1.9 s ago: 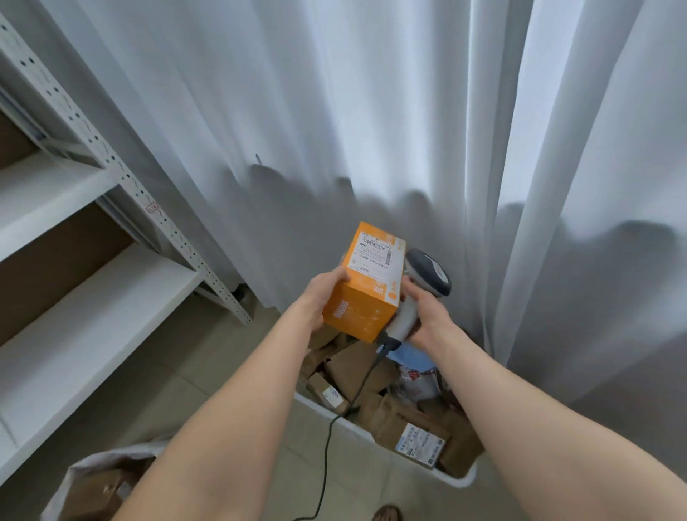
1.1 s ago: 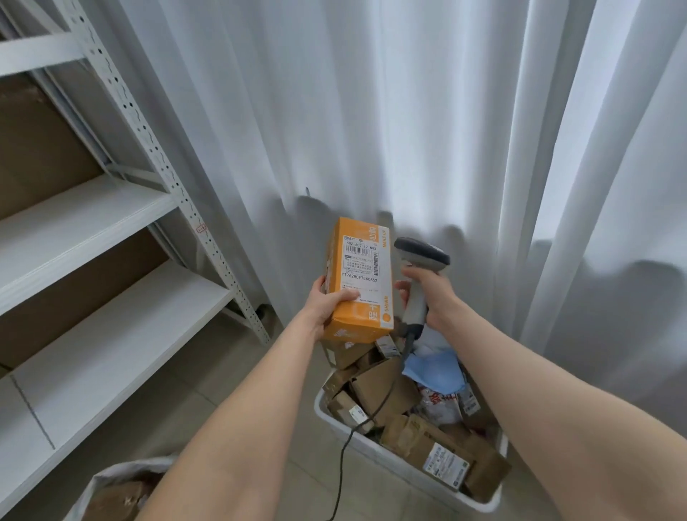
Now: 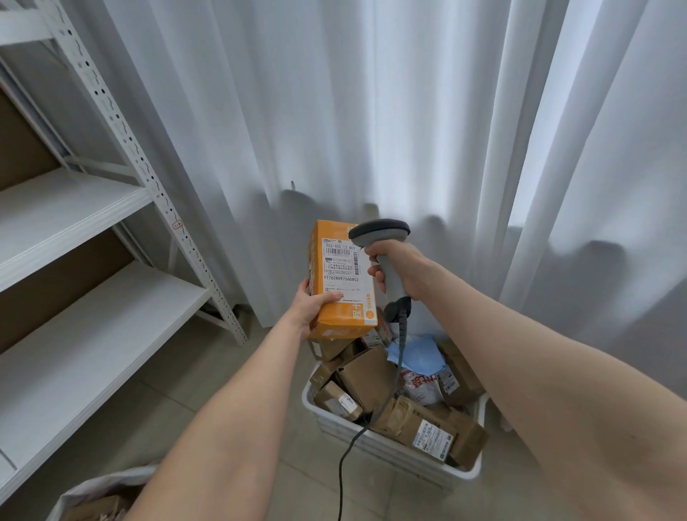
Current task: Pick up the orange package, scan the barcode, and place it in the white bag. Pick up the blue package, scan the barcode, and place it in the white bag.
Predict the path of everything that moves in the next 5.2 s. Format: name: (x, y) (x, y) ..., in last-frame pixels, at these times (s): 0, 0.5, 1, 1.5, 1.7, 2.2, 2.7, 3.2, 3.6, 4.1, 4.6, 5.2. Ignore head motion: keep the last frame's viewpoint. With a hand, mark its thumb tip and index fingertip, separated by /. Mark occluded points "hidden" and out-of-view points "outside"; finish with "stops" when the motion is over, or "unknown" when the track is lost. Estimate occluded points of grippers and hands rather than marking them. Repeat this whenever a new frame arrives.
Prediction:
orange box with white label: (342, 279) (335, 277) (315, 280) (211, 327) (153, 376) outside outside outside outside outside outside outside
gray corded barcode scanner: (386, 258) (376, 256) (353, 260) (238, 312) (186, 349) (41, 472) outside outside (123, 503) (118, 514) (117, 479) (234, 432)
left hand: (342, 296)/(314, 282) (335, 294)/(307, 281) (313, 293)/(284, 284) (203, 341)/(175, 341) (144, 388)/(113, 396) outside outside outside outside outside (78, 500)/(88, 492) (200, 417)/(212, 407)
right hand: (365, 254)/(371, 260) (355, 256)/(362, 261) (331, 257)/(336, 264) (213, 309)/(220, 314) (156, 352)/(165, 356) (7, 485)/(22, 486) outside outside (110, 515)/(120, 510) outside (102, 492)/(104, 490) (222, 430)/(223, 433)

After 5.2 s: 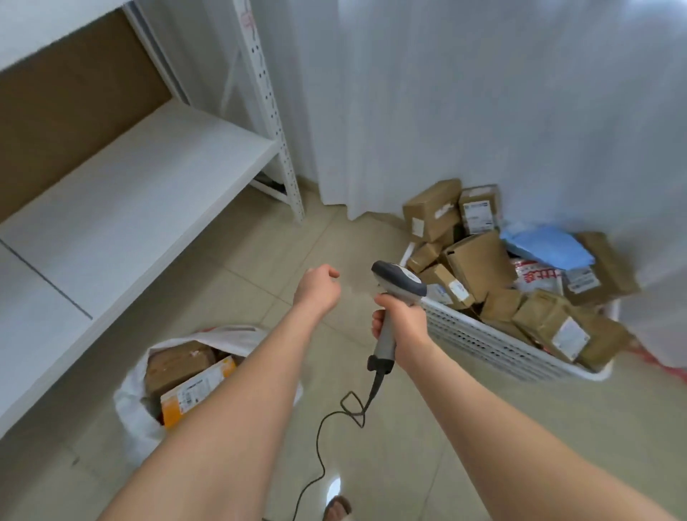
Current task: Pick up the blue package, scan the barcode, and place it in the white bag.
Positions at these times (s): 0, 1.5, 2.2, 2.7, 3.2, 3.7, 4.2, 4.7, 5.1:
gray corded barcode scanner: (393, 305) (646, 260) outside outside outside outside outside outside outside
blue plastic mailer: (549, 246) (594, 229) outside outside outside outside outside outside outside
left hand: (327, 282)/(335, 273) (562, 272)/(554, 264) (677, 149)/outside outside outside outside outside outside outside/(658, 90)
right hand: (374, 301)/(378, 304) (630, 251)/(631, 256) outside outside outside outside outside outside outside

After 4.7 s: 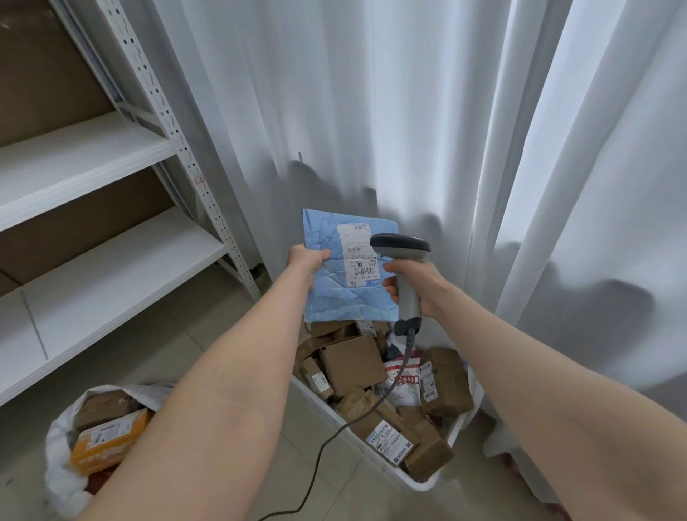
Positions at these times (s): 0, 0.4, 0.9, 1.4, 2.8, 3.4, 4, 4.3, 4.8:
gray corded barcode scanner: (404, 273) (330, 284) (169, 327) (66, 342) (102, 413) (80, 410) (72, 437) (74, 438) (80, 426)
blue plastic mailer: (350, 266) (270, 301) (0, 392) outside (22, 447) outside outside outside outside
white woven bag: (105, 446) (105, 446) (105, 446) (105, 446) (105, 446) (28, 449) (59, 457) (66, 462) (50, 457)
left hand: (332, 255)/(327, 252) (259, 300)/(254, 287) (82, 382)/(100, 367) outside (89, 484)/(78, 492) outside (27, 503)/(5, 504) (31, 506)/(34, 508) outside
right hand: (384, 271)/(384, 270) (309, 279)/(313, 285) (120, 306)/(157, 329) (44, 368)/(59, 361) (99, 429)/(101, 422) (80, 424)/(85, 413) (76, 447)/(80, 441) (74, 449)/(81, 441) (83, 436)/(90, 425)

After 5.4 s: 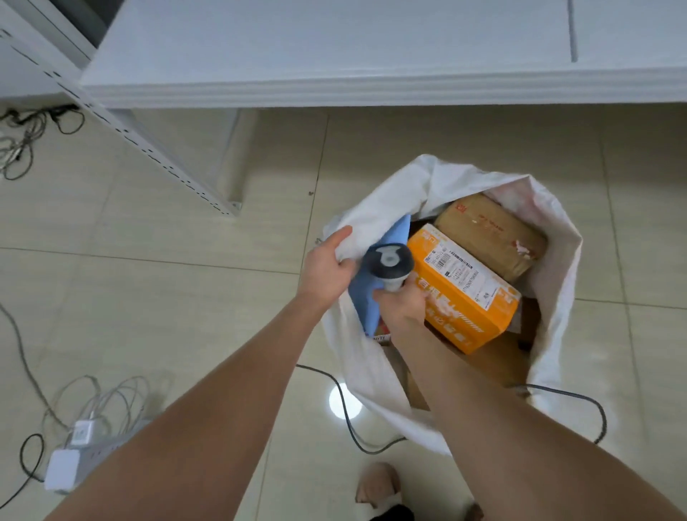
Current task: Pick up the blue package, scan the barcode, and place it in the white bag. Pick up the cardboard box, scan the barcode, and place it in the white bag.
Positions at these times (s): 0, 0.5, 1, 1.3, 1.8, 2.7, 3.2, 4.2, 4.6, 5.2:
gray corded barcode scanner: (391, 269) (462, 280) outside hidden hidden hidden hidden hidden hidden hidden
blue plastic mailer: (374, 281) (420, 340) stops
white woven bag: (449, 301) (433, 315) (524, 284) stops
left hand: (339, 258)/(343, 225) (350, 302)/(333, 270) (530, 221)/(513, 185) outside unknown
right hand: (377, 289)/(388, 283) (439, 295)/(449, 292) outside unknown

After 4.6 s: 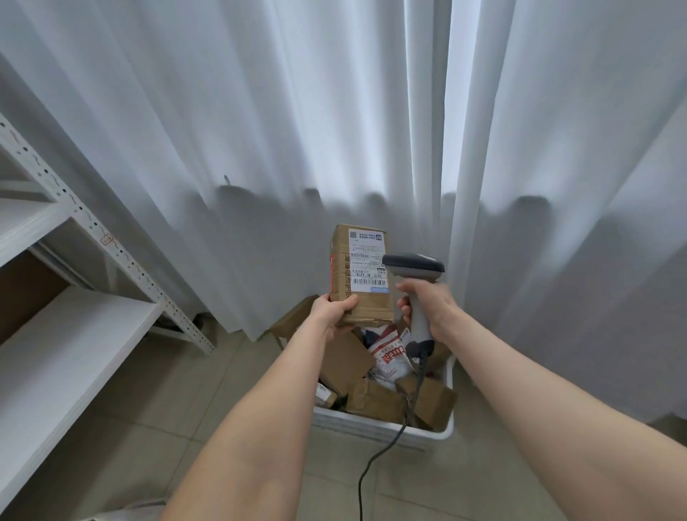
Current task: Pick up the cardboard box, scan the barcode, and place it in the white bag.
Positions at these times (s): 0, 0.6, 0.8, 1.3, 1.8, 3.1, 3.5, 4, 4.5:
gray corded barcode scanner: (415, 290) (407, 272) (404, 271) (395, 270) (393, 273) (376, 288) (368, 311) (296, 381) outside
cardboard box with label and red stripe: (361, 275) (357, 272) (355, 271) (348, 271) (340, 276) (317, 269) (305, 291) (197, 437) outside
left hand: (359, 298)/(347, 297) (357, 296)/(343, 292) (355, 296)/(341, 293) (349, 296)/(337, 296) (342, 301)/(332, 301) (325, 290)/(316, 294) (313, 309)/(304, 312) (233, 412)/(226, 416) outside
right hand: (398, 289)/(397, 290) (387, 272)/(385, 273) (384, 273)/(382, 271) (376, 273)/(373, 271) (375, 277)/(373, 275) (356, 290)/(355, 288) (347, 313)/(346, 309) (267, 388)/(271, 386) outside

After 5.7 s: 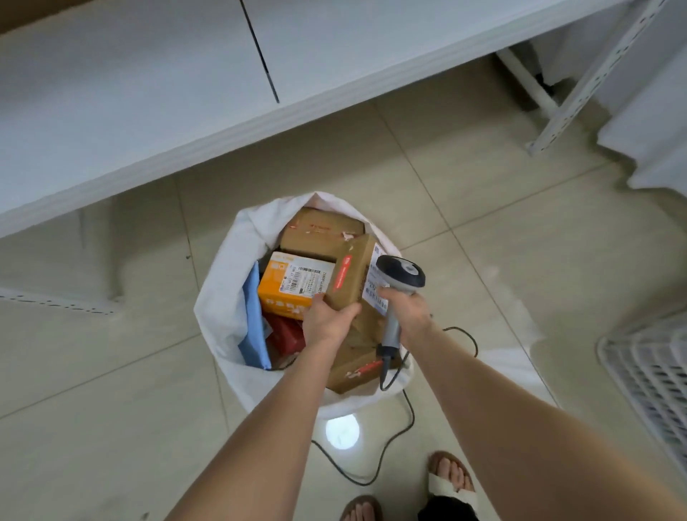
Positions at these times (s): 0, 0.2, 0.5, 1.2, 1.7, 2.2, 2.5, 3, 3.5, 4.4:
gray corded barcode scanner: (396, 295) (393, 295) (397, 290) (420, 288) (434, 273) (471, 268) (604, 278) hidden hidden outside
cardboard box with label and red stripe: (356, 281) (365, 280) (367, 278) (367, 278) (386, 254) (400, 268) (400, 268) (400, 268) (400, 268) hidden
white woven bag: (304, 306) (304, 306) (304, 306) (304, 306) (321, 292) (330, 281) (315, 262) stops
left hand: (358, 302)/(333, 295) (367, 302)/(337, 285) (360, 299)/(335, 276) (361, 299)/(333, 268) (387, 302)/(389, 264) (393, 254)/(392, 245) (446, 225)/(456, 215) outside unknown
right hand: (374, 291)/(380, 293) (372, 288)/(387, 291) (380, 285)/(395, 289) (405, 288)/(409, 285) (416, 271)/(417, 266) (444, 267)/(454, 261) (556, 270)/(574, 266) unknown

